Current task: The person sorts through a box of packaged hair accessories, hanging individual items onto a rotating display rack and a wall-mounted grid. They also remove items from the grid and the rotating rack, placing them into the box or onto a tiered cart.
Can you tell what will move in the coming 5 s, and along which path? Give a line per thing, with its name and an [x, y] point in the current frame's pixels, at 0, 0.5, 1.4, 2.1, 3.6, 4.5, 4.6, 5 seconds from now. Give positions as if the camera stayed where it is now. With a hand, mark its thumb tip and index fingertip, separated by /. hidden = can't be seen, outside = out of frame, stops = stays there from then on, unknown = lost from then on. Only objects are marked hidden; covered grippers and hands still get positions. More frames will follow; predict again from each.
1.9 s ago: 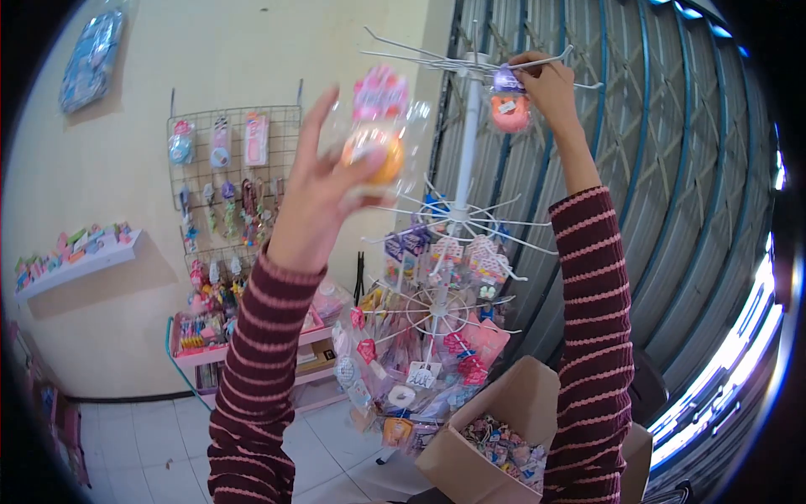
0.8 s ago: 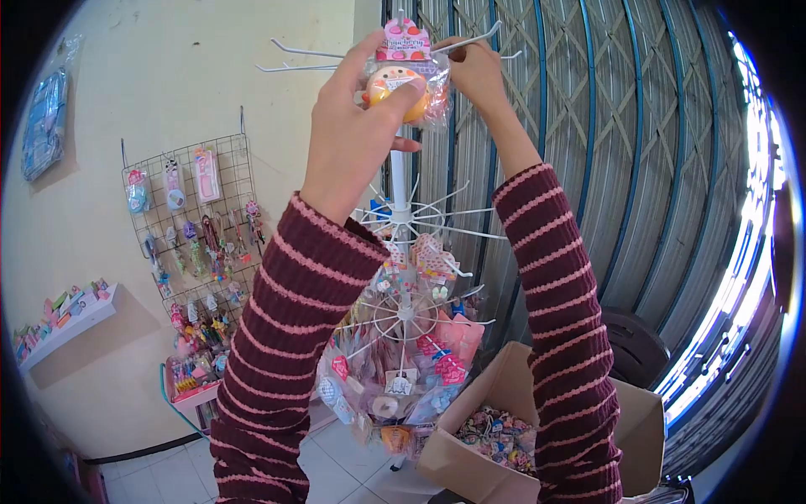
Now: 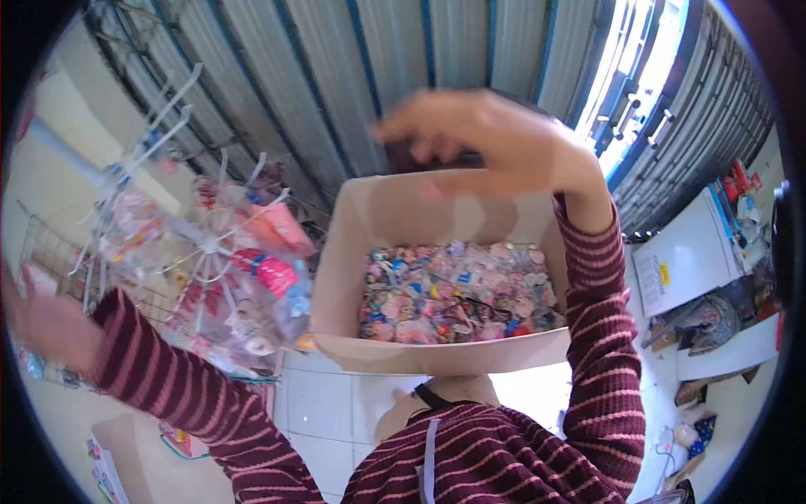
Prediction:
clear packet of blue hair clips: hidden hidden [448, 237] [365, 302] [208, 363] hidden hidden hidden
clear packet of pastel and dark hair clips: hidden hidden [473, 218] [354, 267] hidden hidden hidden hidden
right hand: [431, 173]/[393, 132] [498, 202]/[488, 196] [479, 220]/[481, 221] [354, 262]/[344, 252] unknown

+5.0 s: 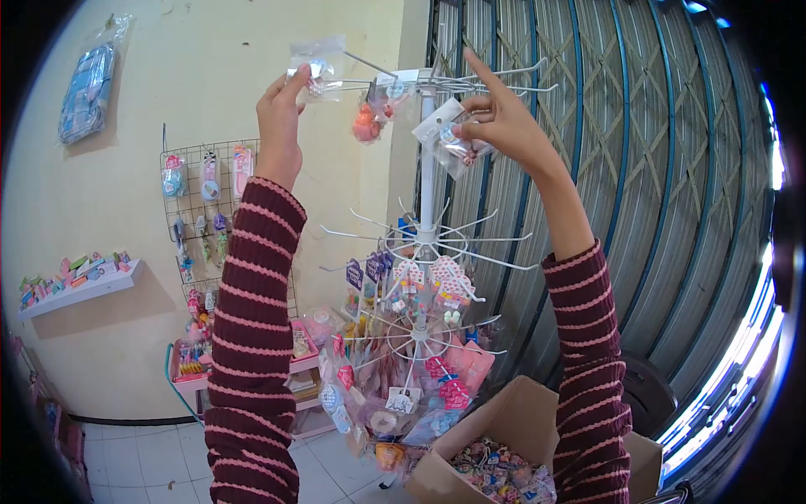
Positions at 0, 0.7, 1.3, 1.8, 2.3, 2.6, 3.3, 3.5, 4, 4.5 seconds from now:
clear packet of blue hair clips: [316, 68] [331, 58] [378, 77] [411, 94] [403, 93] [403, 93] hidden hidden hidden hidden
clear packet of pastel and dark hair clips: [450, 139] [452, 154] [381, 75] [443, 102] [443, 87] [426, 53] [425, 93] stops
left hand: [304, 66]/[311, 71] [313, 49]/[319, 53] [340, 52]/[356, 57] [407, 66]/[395, 94] [384, 45]/[391, 62] [390, 22]/[414, 34] [397, 146]/[404, 119] [426, 249]/[426, 210] [505, 437]/[492, 419] [583, 408]/[579, 401]
right hand: [464, 134]/[470, 59] [461, 149]/[466, 77] [395, 53]/[382, 41] [440, 80]/[434, 78] [459, 69]/[458, 42] [442, 37]/[434, 28] [449, 143]/[449, 103] [530, 282]/[533, 239] [619, 471]/[622, 439] [587, 452]/[581, 445]

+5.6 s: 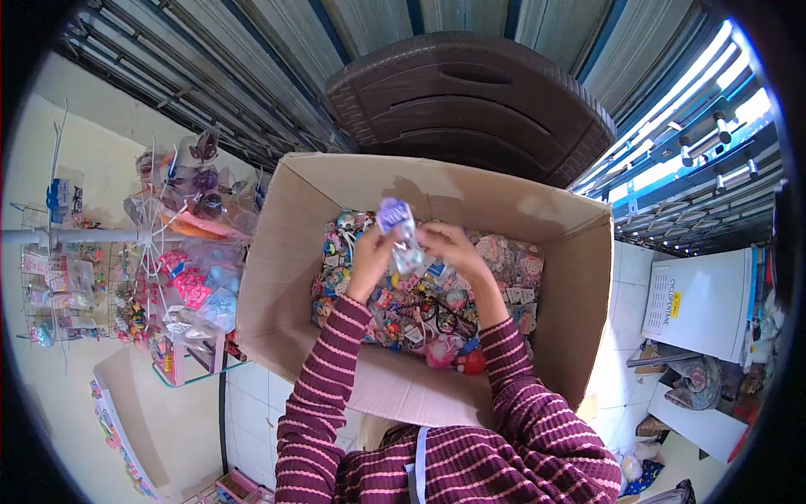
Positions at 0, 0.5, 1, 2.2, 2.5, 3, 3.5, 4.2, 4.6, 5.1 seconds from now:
hair clip card with purple header: [402, 236] [300, 214] [286, 214] [140, 396] [142, 416] [141, 417] [142, 406] [113, 415] [155, 383] [155, 376]
clear packet of pink hair clips: hidden [425, 264] [409, 249] hidden hidden hidden hidden hidden hidden hidden
left hand: [392, 229]/[395, 230] [288, 212]/[300, 210] [268, 212]/[281, 206] [128, 400]/[136, 397] [131, 420]/[139, 418] [128, 420]/[142, 425] [131, 410]/[138, 407] [108, 412]/[114, 404] [90, 398]/[83, 380] [65, 366]/[53, 347]
right hand: [423, 236]/[415, 233] [427, 258]/[431, 248] [419, 219]/[421, 225] unknown

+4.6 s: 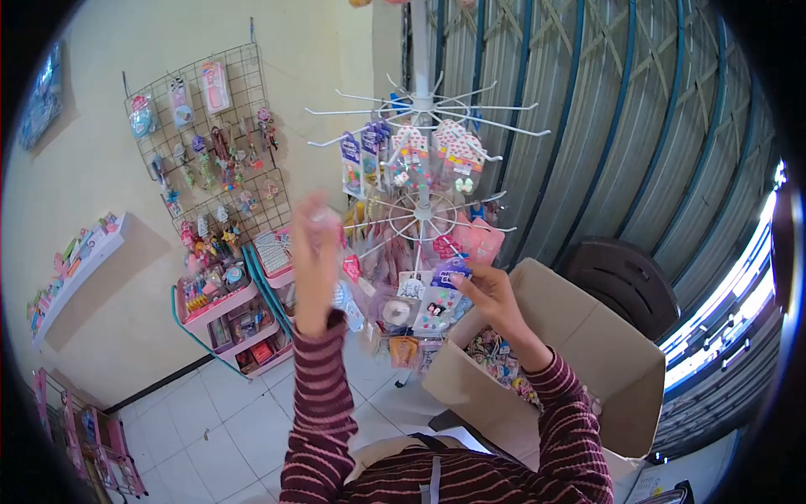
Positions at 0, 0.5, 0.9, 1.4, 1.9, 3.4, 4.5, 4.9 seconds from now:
hair clip card with purple header: [441, 297] [484, 290] [555, 259] [509, 253] [436, 217] [448, 162] stops
white beaded hair ties with pink tag: hidden hidden hidden hidden hidden hidden [502, 330] [550, 299]
left hand: [329, 215]/[322, 195] [394, 163]/[378, 137] [514, 184]/[507, 144] [332, 142]/[301, 127] [349, 160]/[345, 137] [564, 280]/[559, 284] [502, 338]/[498, 341] [539, 294]/[540, 298]
right hand: [454, 281]/[454, 279] [499, 268]/[496, 277] [576, 236]/[566, 231] [516, 218]/[505, 221] [433, 177]/[458, 201] [606, 308]/[602, 310] [515, 348]/[514, 341] [512, 352]/[513, 342]

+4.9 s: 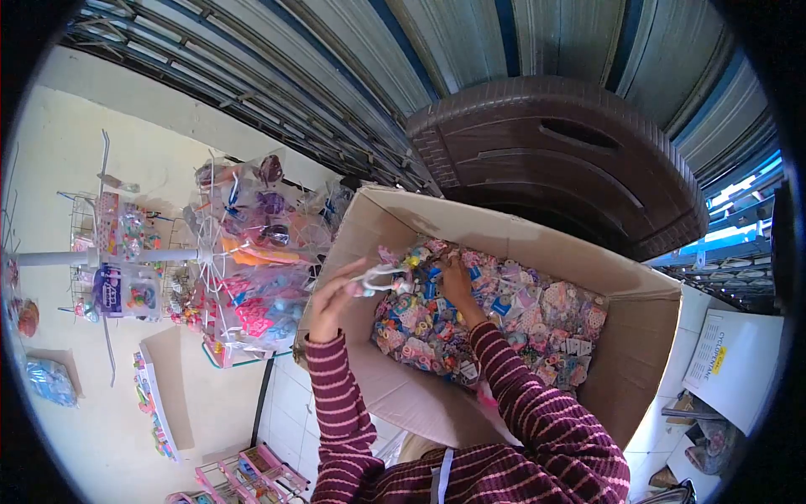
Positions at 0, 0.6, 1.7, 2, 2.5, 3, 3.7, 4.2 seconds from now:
white beaded hair ties with pink tag: [388, 272] [330, 372] [231, 409] [222, 408] [226, 406] [238, 403] [237, 416] [220, 418]
hair accessory card with blue header: [436, 271] [437, 280] [169, 365] [141, 319] [154, 321] [157, 302] [147, 215] [159, 196]
left hand: [350, 288]/[363, 286] [285, 363]/[282, 354] [217, 411]/[210, 406] [208, 409]/[202, 405] [213, 402]/[207, 401] [221, 394]/[214, 394] [220, 407]/[212, 406] [211, 405]/[203, 404]
right hand: [443, 278]/[440, 264] [434, 278]/[437, 275] [158, 387]/[119, 366] [132, 347]/[99, 326] [136, 379]/[112, 365] [128, 396]/[107, 382] [120, 336]/[107, 320] [210, 413]/[204, 398]

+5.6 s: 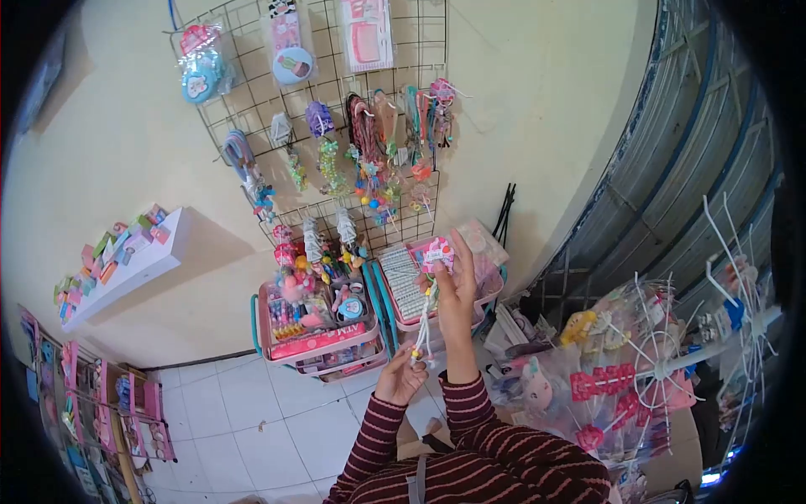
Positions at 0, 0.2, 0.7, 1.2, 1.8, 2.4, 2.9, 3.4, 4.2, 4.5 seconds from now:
white beaded hair ties with pink tag: [431, 292] [418, 254] [455, 186] [467, 138] [447, 109] hidden hidden hidden hidden hidden
left hand: [406, 352]/[412, 343] [395, 309]/[402, 303] [420, 238]/[428, 236] [443, 196]/[450, 193] [409, 221]/[419, 218] [450, 284]/[468, 293] [578, 483]/outside outside [666, 478]/[663, 469] [627, 484]/[635, 467]
right hand: [441, 262]/[452, 237] [425, 224]/[439, 210] [462, 161]/[475, 151] [471, 111]/[480, 103] [483, 164]/[493, 164] [475, 414]/[477, 414] outside outside [676, 485]/[676, 483] [636, 499]/[640, 493]

